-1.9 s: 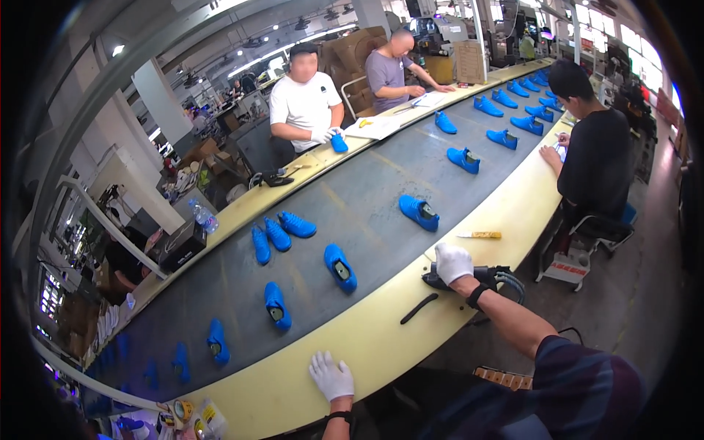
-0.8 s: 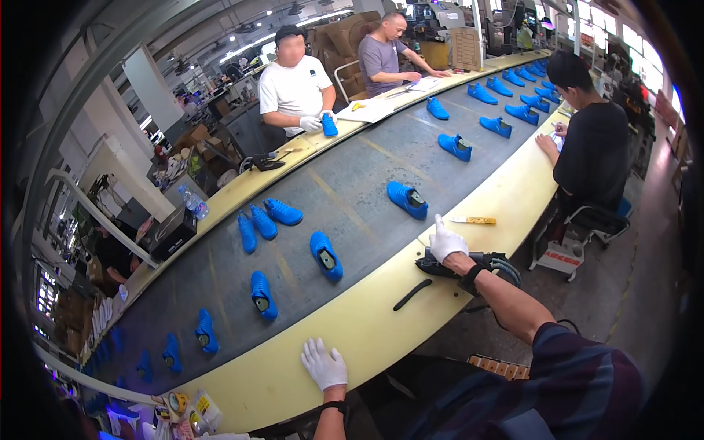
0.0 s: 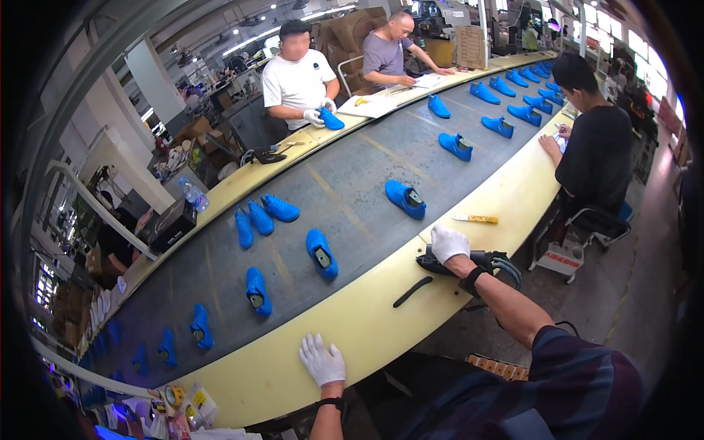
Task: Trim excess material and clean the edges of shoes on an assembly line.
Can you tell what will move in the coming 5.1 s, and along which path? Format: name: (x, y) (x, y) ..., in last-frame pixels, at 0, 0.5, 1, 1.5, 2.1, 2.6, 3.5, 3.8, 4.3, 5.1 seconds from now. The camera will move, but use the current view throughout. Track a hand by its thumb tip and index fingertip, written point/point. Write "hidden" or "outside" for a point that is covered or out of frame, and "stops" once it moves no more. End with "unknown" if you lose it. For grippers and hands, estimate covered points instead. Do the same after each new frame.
left hand: (332, 347)/(317, 336) (336, 346)/(321, 335) (338, 345)/(323, 333) (340, 344)/(325, 332) (343, 343)/(327, 331) (345, 341)/(329, 329) (349, 338)/(333, 327) (351, 337)/(335, 326) (354, 337)/(339, 325) (353, 332)/(336, 319)
right hand: (434, 233)/(437, 236) (438, 230)/(441, 234) (440, 228)/(443, 231) (442, 230)/(445, 231) (444, 230)/(446, 233) (445, 225)/(448, 229) (449, 224)/(451, 226) stops

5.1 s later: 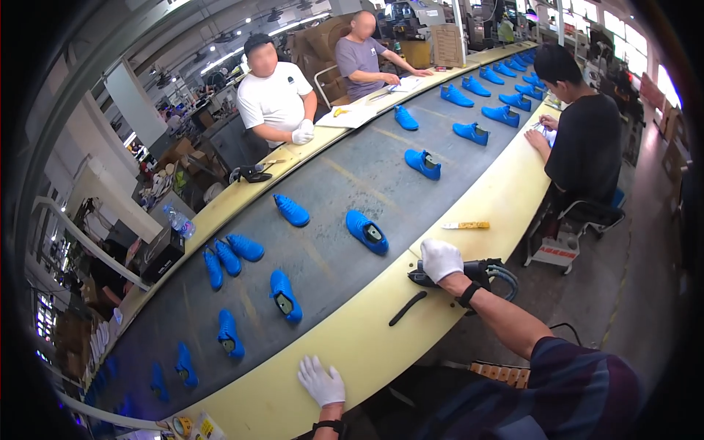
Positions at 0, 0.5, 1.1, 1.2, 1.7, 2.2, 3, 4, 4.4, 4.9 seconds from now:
blue shoe: (285, 296) (280, 296) (282, 314) (298, 326) (373, 343) (377, 343) stops
left hand: (330, 367)/(312, 356) (300, 310)/(279, 317) (279, 324)/(290, 326) (302, 338)/(308, 344) (378, 364)/(356, 362) (381, 365)/(362, 364) (379, 362)/(360, 363) (382, 361)/(362, 360) (384, 362)/(361, 361) (388, 362)/(365, 357)
right hand: (425, 251)/(427, 252) (428, 252)/(431, 253) (428, 252)/(431, 254) (428, 252)/(432, 254) (426, 251)/(427, 251) (373, 363)/(370, 351) (370, 360)/(360, 356) (376, 358)/(374, 350) (383, 354)/(381, 340) (382, 353)/(381, 338)

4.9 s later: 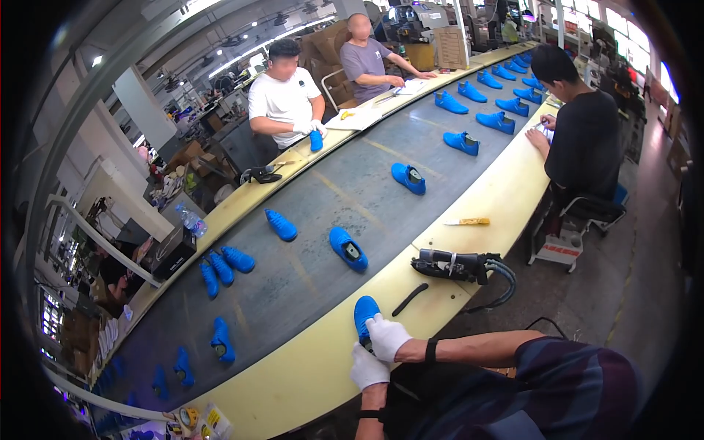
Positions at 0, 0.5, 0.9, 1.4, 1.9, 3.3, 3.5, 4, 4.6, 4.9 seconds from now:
blue shoe: (366, 322) (364, 321) (368, 312) (372, 309) (372, 315) (387, 305) (387, 306) (386, 304) (379, 320) (382, 314)
yellow-handled knife: (469, 222) (469, 222) (469, 222) (469, 222) (469, 222) (469, 222) (469, 222) (469, 222) (469, 222) (481, 202)
left hand: (380, 349)/(359, 344) (380, 342)/(363, 347) (382, 340)/(366, 346) (384, 337)/(368, 344) (386, 335)/(373, 341) (395, 336)/(380, 339) (396, 336)/(381, 338) (395, 333)/(379, 333) (391, 342)/(370, 345) (393, 340)/(373, 342)
right hand: (373, 339)/(373, 326) (377, 338)/(373, 327) (372, 339)/(367, 336) (370, 336)/(365, 330) (375, 338)/(374, 331) (384, 336)/(380, 329) (388, 340)/(386, 332) (387, 336)/(385, 331) (411, 285)/(404, 282) (478, 209)/(481, 204)

